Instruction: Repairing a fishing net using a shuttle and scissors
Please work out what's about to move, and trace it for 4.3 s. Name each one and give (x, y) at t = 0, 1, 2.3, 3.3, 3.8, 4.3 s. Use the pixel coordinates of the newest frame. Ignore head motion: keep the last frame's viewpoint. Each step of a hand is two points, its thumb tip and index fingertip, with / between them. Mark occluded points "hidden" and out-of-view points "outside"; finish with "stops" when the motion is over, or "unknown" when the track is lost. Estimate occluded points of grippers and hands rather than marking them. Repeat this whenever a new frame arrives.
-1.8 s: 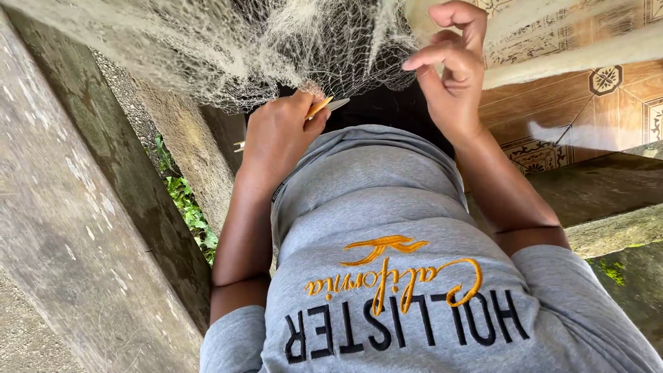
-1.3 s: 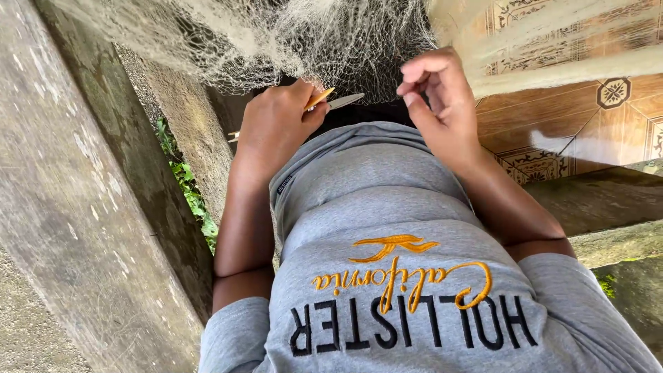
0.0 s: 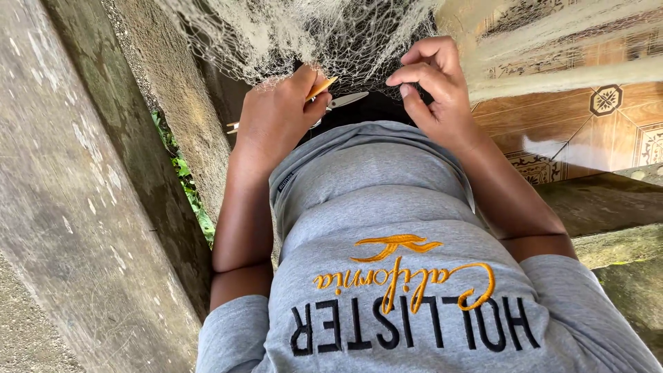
white fishing net: (316, 41) (322, 49) (325, 43) (355, 46) (351, 46) (327, 53)
orange netting shuttle: (290, 105) (302, 138) (316, 105) (353, 139) (363, 113) (334, 96)
left hand: (324, 95)/(313, 88) (346, 131)/(322, 127) (351, 91)/(339, 93) (400, 135)/(389, 116) (396, 110)/(392, 84) (362, 94)/(359, 98)
right hand: (406, 80)/(389, 81) (408, 92)/(387, 87) (413, 75)/(395, 56) (441, 82)/(429, 62) (422, 93)/(411, 81) (410, 84)/(396, 58)

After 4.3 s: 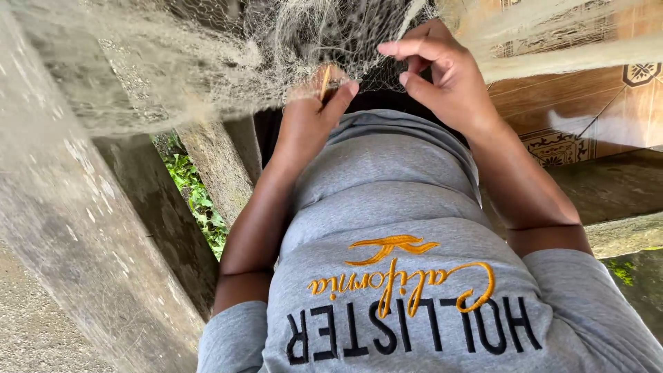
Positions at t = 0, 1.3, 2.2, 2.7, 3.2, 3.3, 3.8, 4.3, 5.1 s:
white fishing net: (311, 47) (317, 51) (322, 52) (326, 62) (334, 60) (335, 60) (338, 58) (337, 51) (338, 50)
orange netting shuttle: (323, 91) (319, 87) (341, 102) (350, 117) (342, 154) (342, 153) (345, 142) (358, 154) (374, 169)
left hand: (352, 87)/(350, 91) (346, 90)/(342, 82) (380, 96)/(362, 85) (388, 125)/(370, 137) (384, 163)/(375, 165) (388, 166)/(385, 159) (396, 140)/(395, 109) (409, 149)/(386, 147) (425, 173)/(408, 166)
right hand: (402, 74)/(383, 48) (409, 67)/(401, 65) (420, 66)/(418, 66) (429, 101)/(427, 97) (434, 116)/(432, 113) (435, 115)/(435, 114) (434, 103)/(435, 99) (428, 105)/(425, 102) (430, 104)/(423, 98)

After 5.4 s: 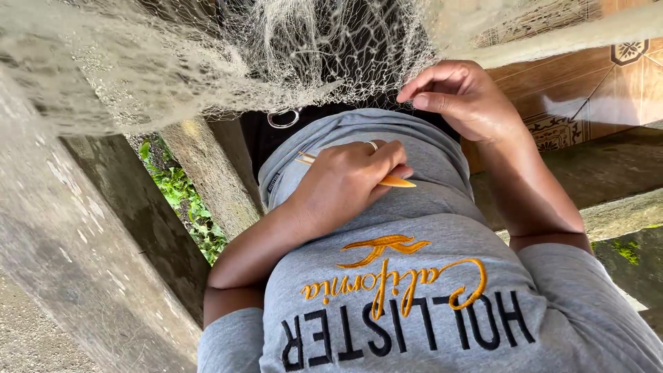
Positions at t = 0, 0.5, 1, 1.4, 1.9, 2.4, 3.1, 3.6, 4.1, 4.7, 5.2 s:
orange netting shuttle: (358, 172) (342, 155) (337, 135) (329, 140) (320, 135) (320, 132) (320, 132) (321, 151) (331, 164) (339, 162) (335, 149)
left hand: (409, 174)/(391, 168) (397, 147)/(380, 138) (386, 123)/(370, 105) (360, 129)/(361, 131) (353, 125)/(350, 130) (353, 123)/(350, 125) (353, 125)/(352, 128) (368, 139)/(354, 114) (381, 153)/(362, 153) (387, 156)/(367, 155) (368, 143)/(359, 143)
right hand: (411, 102)/(403, 94) (413, 97)/(408, 96) (406, 99)/(400, 100) (399, 93)/(395, 96) (392, 97)/(384, 100) (390, 98)/(382, 99) (395, 98)/(391, 97) (403, 85)/(401, 87) (402, 88)/(399, 92) (397, 99)/(393, 97) (386, 101)/(378, 97)

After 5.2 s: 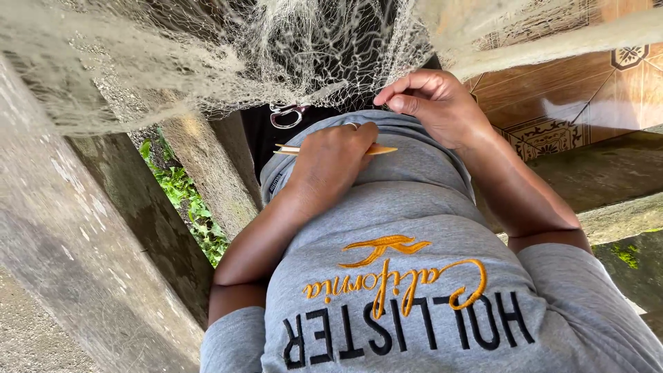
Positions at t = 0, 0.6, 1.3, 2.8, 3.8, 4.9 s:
white fishing net: (311, 54) (299, 47) (295, 40) (301, 41) (307, 44) (295, 46)
orange netting shuttle: (337, 150) (327, 125) (315, 108) (301, 169) (330, 123) (327, 127)
left hand: (370, 145)/(361, 145) (367, 115)/(352, 115) (352, 86)/(345, 63) (353, 185)/(335, 123) (358, 121)/(347, 106) (377, 129)/(350, 95)
right hand: (388, 103)/(380, 99) (365, 72)/(359, 65) (372, 56)/(370, 55) (388, 76)/(385, 71) (392, 92)/(390, 91) (397, 71)/(395, 68)

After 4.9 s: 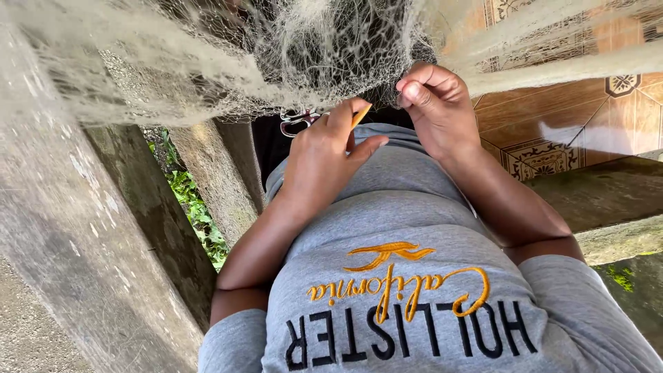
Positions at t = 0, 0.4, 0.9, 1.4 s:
orange netting shuttle: (337, 137) (334, 135) (341, 158) (339, 136)
left hand: (385, 141)/(360, 108) (378, 147)/(366, 110) (388, 149)/(397, 150) (377, 112)/(378, 89)
right hand: (406, 88)/(404, 85) (407, 89)/(405, 85) (403, 92)/(400, 91) (394, 99)/(391, 99)

